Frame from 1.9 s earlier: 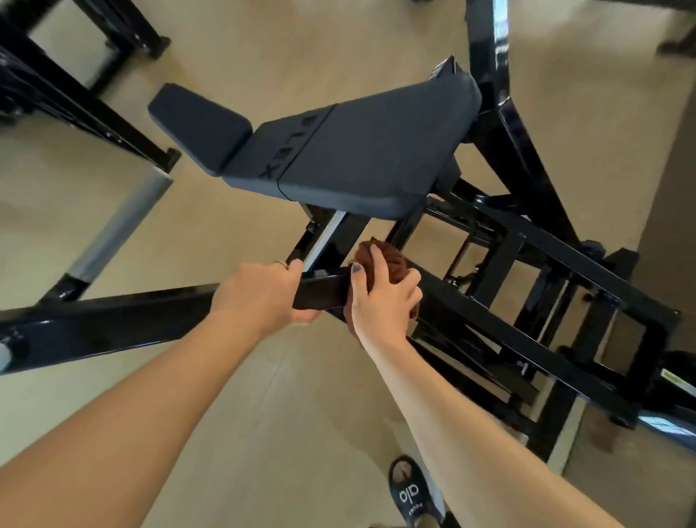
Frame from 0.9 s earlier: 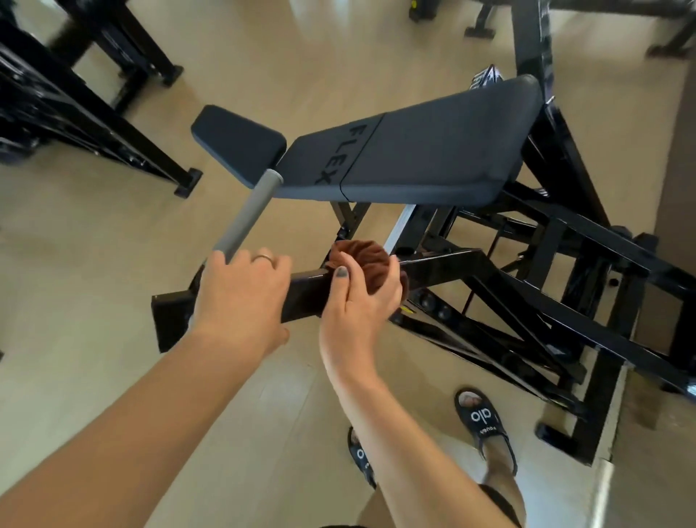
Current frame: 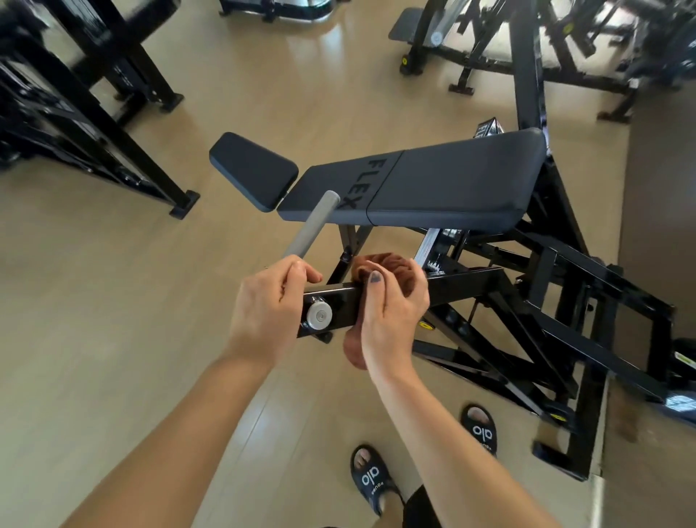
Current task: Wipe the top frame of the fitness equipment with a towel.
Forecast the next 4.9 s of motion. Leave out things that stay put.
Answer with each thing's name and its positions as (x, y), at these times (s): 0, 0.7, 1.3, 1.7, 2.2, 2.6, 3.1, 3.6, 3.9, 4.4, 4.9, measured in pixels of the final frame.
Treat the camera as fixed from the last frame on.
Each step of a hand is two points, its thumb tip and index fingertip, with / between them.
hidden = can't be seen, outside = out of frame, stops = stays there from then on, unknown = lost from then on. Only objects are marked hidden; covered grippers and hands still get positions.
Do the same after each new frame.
brown towel: (377, 292) (339, 303) (344, 314) (405, 305) (460, 287) (484, 281) (474, 288) (492, 293) (466, 281) (488, 281) (433, 296)
left hand: (293, 265)/(315, 285) (271, 263)/(305, 255) (275, 262)/(306, 259) (386, 249)/(370, 259) (416, 250)/(384, 279) (416, 250)/(391, 273) (413, 248)/(389, 270) (413, 248)/(390, 270) (414, 247)/(391, 265) (414, 250)/(388, 271) (413, 270)/(402, 263)
right hand: (376, 273)/(364, 271) (341, 271)/(319, 285) (340, 268)/(321, 288) (392, 258)/(405, 260) (463, 250)/(468, 254) (491, 249)/(499, 253) (482, 254)/(482, 255) (513, 259)/(508, 270) (476, 255)/(477, 259) (505, 255)/(504, 263) (435, 279)/(436, 274)

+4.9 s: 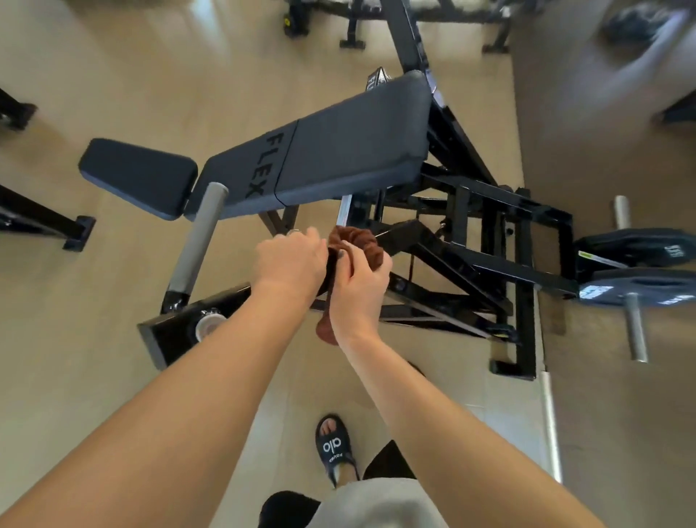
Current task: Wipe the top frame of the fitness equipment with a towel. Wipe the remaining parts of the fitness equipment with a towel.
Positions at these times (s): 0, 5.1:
brown towel: (350, 267) (363, 317)
left hand: (322, 246)/(310, 242) (368, 310)/(367, 308)
right hand: (346, 250)/(348, 243) (410, 323)/(421, 316)

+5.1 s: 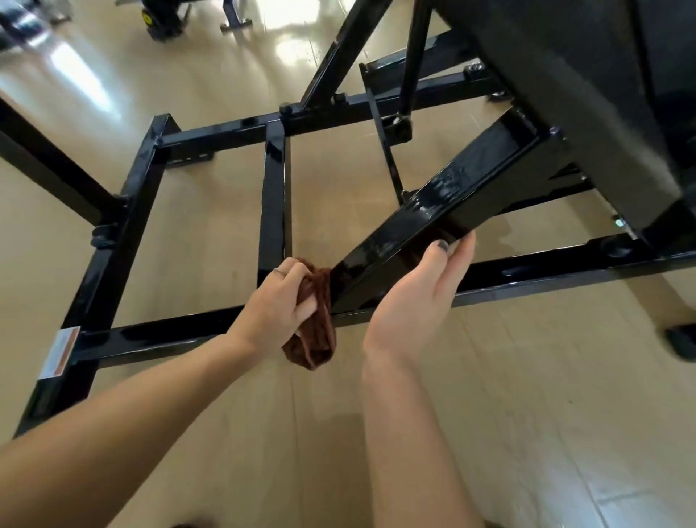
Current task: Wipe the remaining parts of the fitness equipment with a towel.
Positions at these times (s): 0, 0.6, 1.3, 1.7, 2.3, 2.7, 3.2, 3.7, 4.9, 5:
brown towel: (311, 316) (286, 331) (266, 303) (236, 299) (252, 237) (256, 200) (261, 246) (278, 250) (188, 331) (197, 334)
left hand: (320, 292)/(315, 288) (299, 321)/(308, 291) (272, 290)/(269, 281) (225, 264)/(249, 250) (224, 280)/(232, 294) (222, 274)/(228, 296) (227, 279)/(231, 298) (225, 278)/(227, 300) (188, 311)/(195, 283) (198, 330)/(202, 294)
right hand: (443, 245)/(470, 212) (294, 256)/(311, 255) (295, 257)/(332, 283) (217, 302)/(235, 259) (240, 227)/(261, 197) (245, 188)/(266, 164) (249, 239)/(275, 214) (271, 243)/(284, 225) (181, 325)/(180, 284) (226, 281)/(216, 259)

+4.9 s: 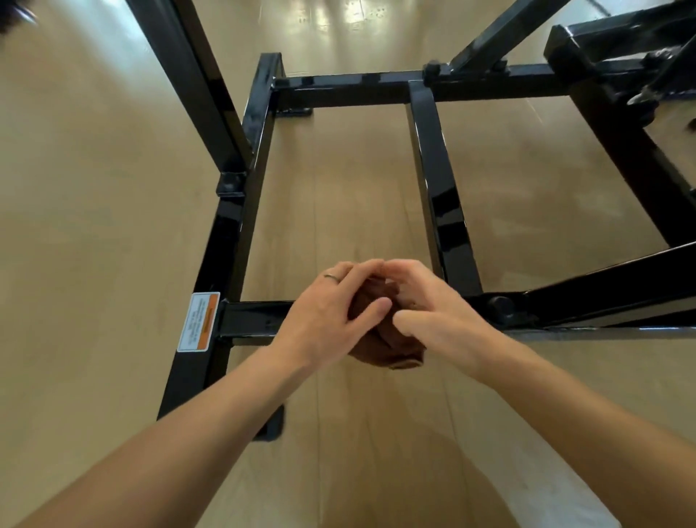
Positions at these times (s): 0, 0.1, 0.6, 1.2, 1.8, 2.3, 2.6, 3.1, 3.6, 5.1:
brown towel: (385, 324) (386, 328) (255, 329) (247, 329) (248, 220) (238, 255) (250, 211) (234, 296) (424, 215) outside
left hand: (388, 300)/(384, 263) (396, 324)/(386, 278) (255, 327)/(248, 305) (249, 331)/(239, 313) (237, 194)/(212, 188) (232, 234)/(212, 232) (241, 191)/(214, 186) (223, 277)/(208, 274) (444, 173)/(419, 179) outside
right hand: (390, 317)/(375, 263) (432, 268)/(416, 239) (356, 278)/(363, 310) (364, 268)/(374, 315) (339, 265)/(352, 308) (340, 268)/(346, 298) (341, 266)/(342, 295) (355, 288)/(341, 267) (507, 150)/(475, 174) outside

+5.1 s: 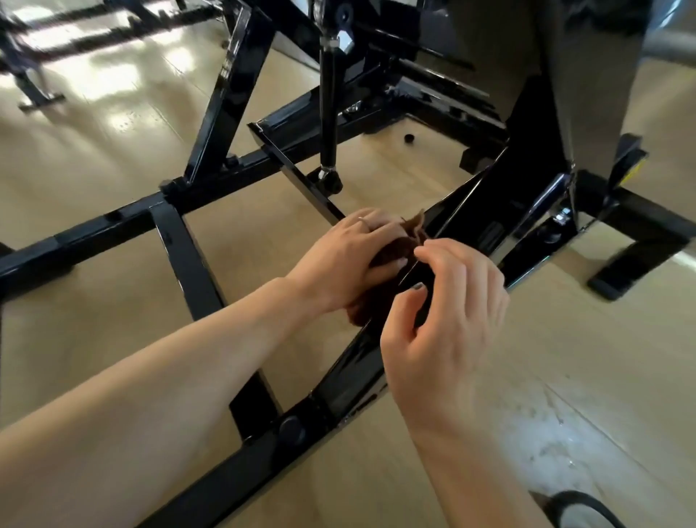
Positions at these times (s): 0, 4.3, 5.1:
brown towel: (388, 265) (348, 218) (344, 238)
left hand: (401, 260)/(403, 244) (361, 206)/(361, 184) (351, 225)/(363, 207)
right hand: (426, 287)/(424, 253) (388, 279)/(394, 276) (355, 262)/(365, 259)

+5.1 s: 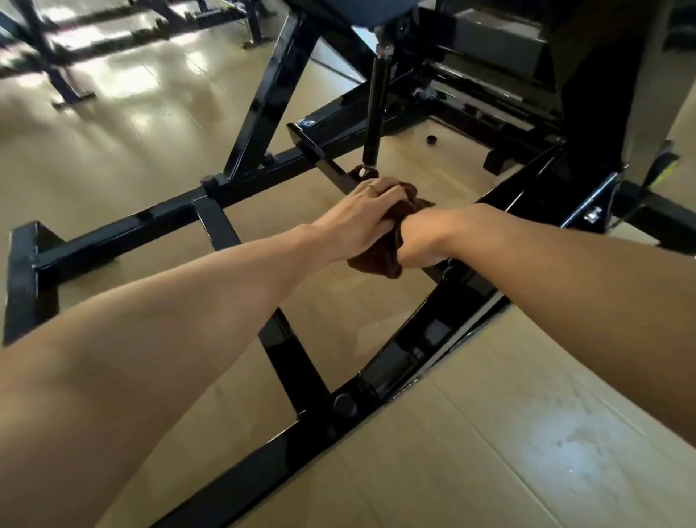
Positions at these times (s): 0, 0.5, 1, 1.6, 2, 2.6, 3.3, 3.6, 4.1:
brown towel: (388, 232) (381, 224) (376, 210) (366, 203) (367, 209) (367, 174) (319, 135) (309, 127) (310, 134)
left hand: (395, 220)/(406, 203) (385, 215)/(397, 195) (372, 195)/(376, 171) (359, 185)/(359, 167) (361, 196)/(362, 170) (376, 191)/(373, 169) (330, 151)/(304, 120) (321, 145)/(299, 116) (326, 148)/(306, 120)
right hand: (401, 254)/(411, 250) (396, 258)/(402, 249) (395, 255)/(400, 242) (389, 256)/(399, 239) (385, 257)/(403, 228) (380, 257)/(390, 229) (368, 247)/(373, 198) (367, 247)/(373, 204) (370, 246)/(375, 204)

